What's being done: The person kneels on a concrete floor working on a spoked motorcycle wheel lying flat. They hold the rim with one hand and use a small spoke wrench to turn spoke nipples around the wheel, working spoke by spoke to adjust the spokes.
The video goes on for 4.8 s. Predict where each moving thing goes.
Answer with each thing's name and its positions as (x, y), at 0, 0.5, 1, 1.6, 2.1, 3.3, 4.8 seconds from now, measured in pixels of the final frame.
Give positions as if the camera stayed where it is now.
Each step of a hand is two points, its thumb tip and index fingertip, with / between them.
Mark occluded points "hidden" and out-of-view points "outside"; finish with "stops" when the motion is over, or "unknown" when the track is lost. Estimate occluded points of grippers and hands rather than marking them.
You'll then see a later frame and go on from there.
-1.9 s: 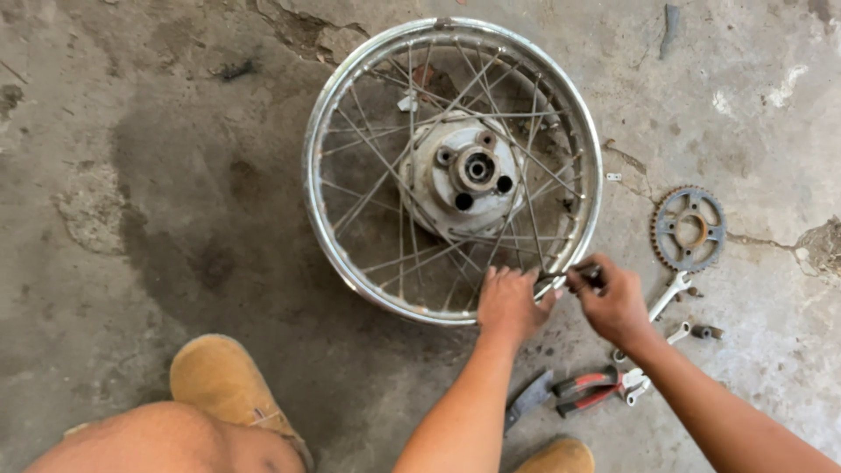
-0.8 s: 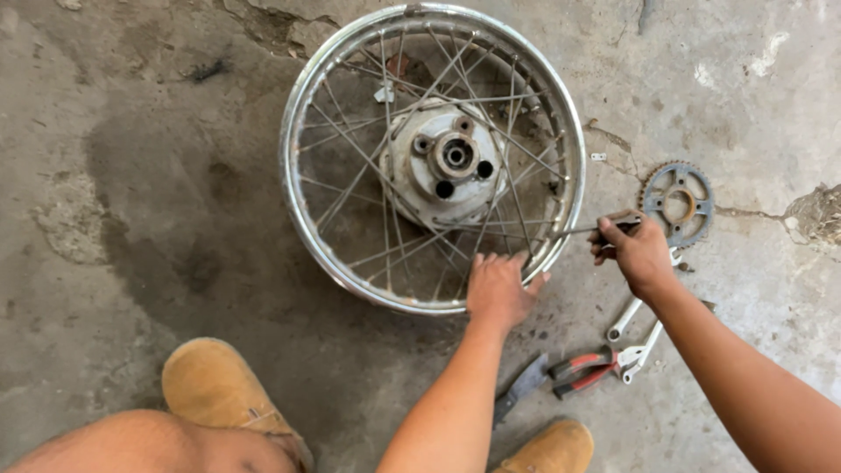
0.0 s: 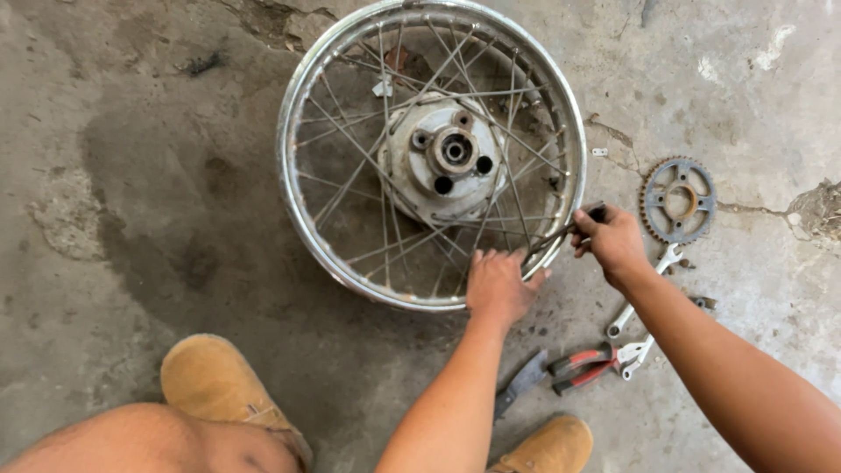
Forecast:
small dark spoke wrench: (568, 229) (555, 267) (565, 248) (571, 241) (538, 293) (595, 220) (572, 245)
left hand: (543, 272)/(523, 256) (540, 276)/(518, 249) (539, 280)/(524, 254) (541, 275)/(522, 254) (523, 284)/(523, 253) (539, 284)/(522, 256) (540, 280)/(521, 253)
right hand: (580, 211)/(580, 216) (544, 273)/(558, 267) (570, 252)/(567, 246) (569, 236)/(578, 237) (534, 299)/(542, 293) (602, 217)/(605, 215) (569, 245)/(578, 242)

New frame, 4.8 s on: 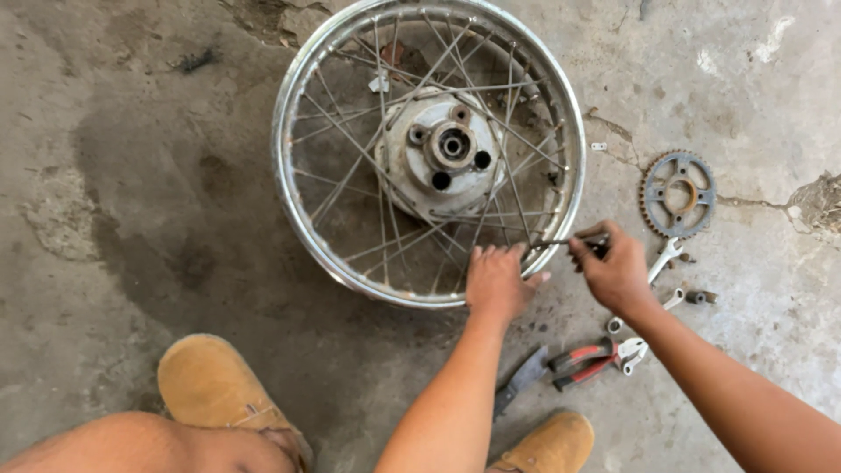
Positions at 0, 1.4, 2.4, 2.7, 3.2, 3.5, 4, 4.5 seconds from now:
small dark spoke wrench: (573, 242) (593, 215) (531, 283) (529, 283) (525, 280) (545, 273) (568, 237) (563, 229)
left hand: (540, 278)/(521, 250) (541, 275)/(523, 255) (519, 272)/(522, 252) (517, 278)/(520, 252) (520, 292)/(519, 254) (528, 291)/(519, 246) (537, 280)/(516, 261) (526, 259)/(501, 249)
right hand: (570, 242)/(579, 238) (604, 208)/(604, 211) (536, 288)/(538, 286) (534, 287)/(536, 286) (531, 284)/(533, 281) (554, 276)/(548, 262) (570, 236)/(574, 234) (566, 224)/(570, 224)

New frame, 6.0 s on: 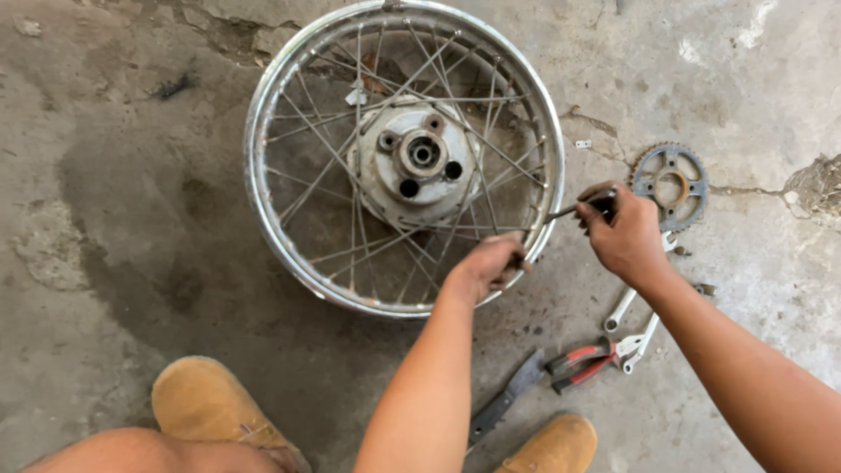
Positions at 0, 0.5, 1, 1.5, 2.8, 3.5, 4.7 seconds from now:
small dark spoke wrench: (580, 206) (545, 254) (536, 266) (577, 198) (539, 267) (582, 195) (563, 203)
left hand: (523, 251)/(527, 249) (520, 248)/(514, 242) (520, 246)/(513, 242) (524, 245)/(517, 243) (521, 245)/(511, 247) (519, 248)/(518, 243) (512, 242)/(507, 239)
right hand: (577, 208)/(580, 202) (553, 259)/(547, 250) (544, 280)/(548, 269) (581, 195)/(579, 196) (537, 272)/(536, 262) (583, 197)/(586, 193) (562, 196)/(564, 198)

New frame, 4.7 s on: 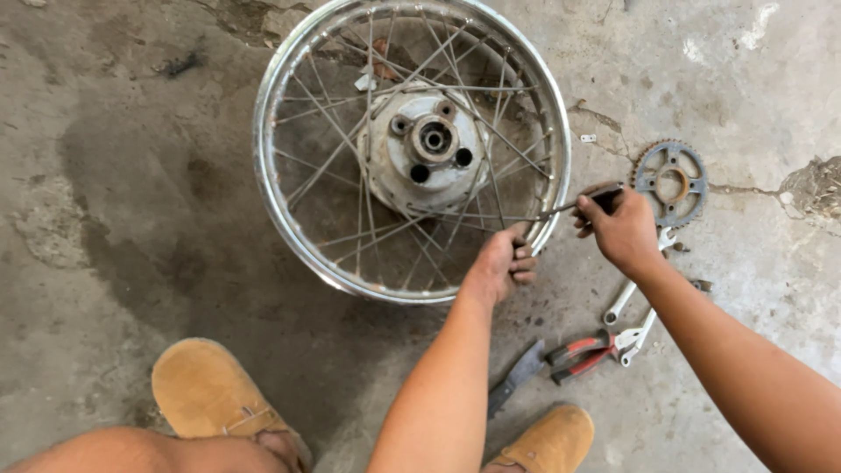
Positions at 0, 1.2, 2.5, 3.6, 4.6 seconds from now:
spoked motorcycle wheel: (413, 147) (422, 143) (418, 145) (430, 144) (451, 153)
small dark spoke wrench: (580, 204) (576, 200) (556, 224) (537, 246) (510, 201)
left hand: (526, 240)/(521, 236) (527, 234)/(517, 234) (514, 242)/(516, 224) (503, 280)/(500, 262) (446, 210)/(409, 182)
right hand: (579, 197)/(580, 199) (580, 201)/(582, 209) (550, 229)/(554, 218) (525, 252)/(534, 242) (502, 200)/(510, 196)

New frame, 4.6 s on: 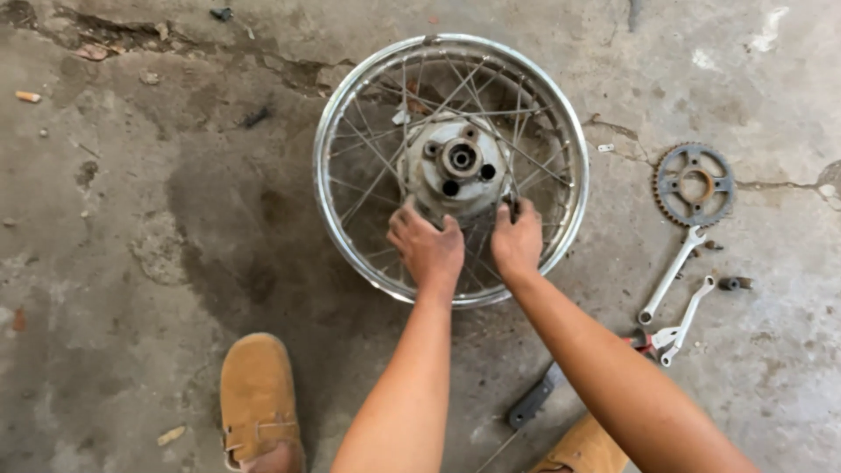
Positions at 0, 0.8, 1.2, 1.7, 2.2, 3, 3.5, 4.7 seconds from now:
spoked motorcycle wheel: (451, 171) (453, 175) (449, 190) (455, 207) (446, 209) (449, 219) (447, 224) (438, 230)
small dark spoke wrench: (513, 208) (510, 207) (505, 228) (511, 242) (549, 227) (587, 277) (586, 261) (561, 293)
left hand: (448, 222)/(414, 200) (437, 190)/(403, 180) (434, 193)/(403, 184) (435, 216)/(407, 207) (463, 255)/(443, 246) (557, 297)/(562, 284) (556, 304)/(562, 294) (552, 302)/(546, 294)
right hand: (503, 208)/(513, 203) (495, 205)/(517, 200) (490, 226)/(506, 227) (488, 243)/(506, 243) (546, 226)/(547, 223) (585, 289)/(592, 282) (589, 260)/(603, 249) (565, 308)/(555, 298)

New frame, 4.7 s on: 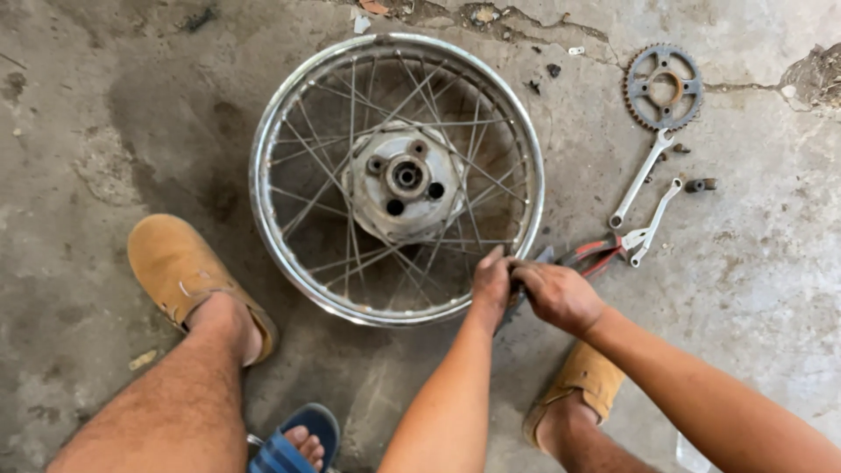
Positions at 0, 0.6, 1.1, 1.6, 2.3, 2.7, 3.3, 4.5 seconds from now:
small dark spoke wrench: (518, 267) (516, 263) (552, 207) (533, 238) (526, 271) (541, 230) (515, 269) (518, 272)
left hand: (512, 258)/(509, 245) (514, 255)/(517, 243) (503, 245)/(516, 247) (501, 243)/(515, 258) (507, 247)/(513, 267) (502, 259)/(513, 259) (505, 246)/(516, 265) (508, 259)/(510, 266)
right hand: (520, 283)/(512, 271) (513, 279)/(503, 270) (560, 199)/(567, 190) (530, 243)/(533, 231) (525, 280)/(524, 271) (545, 230)/(553, 221) (518, 282)/(517, 283) (519, 286)/(523, 281)

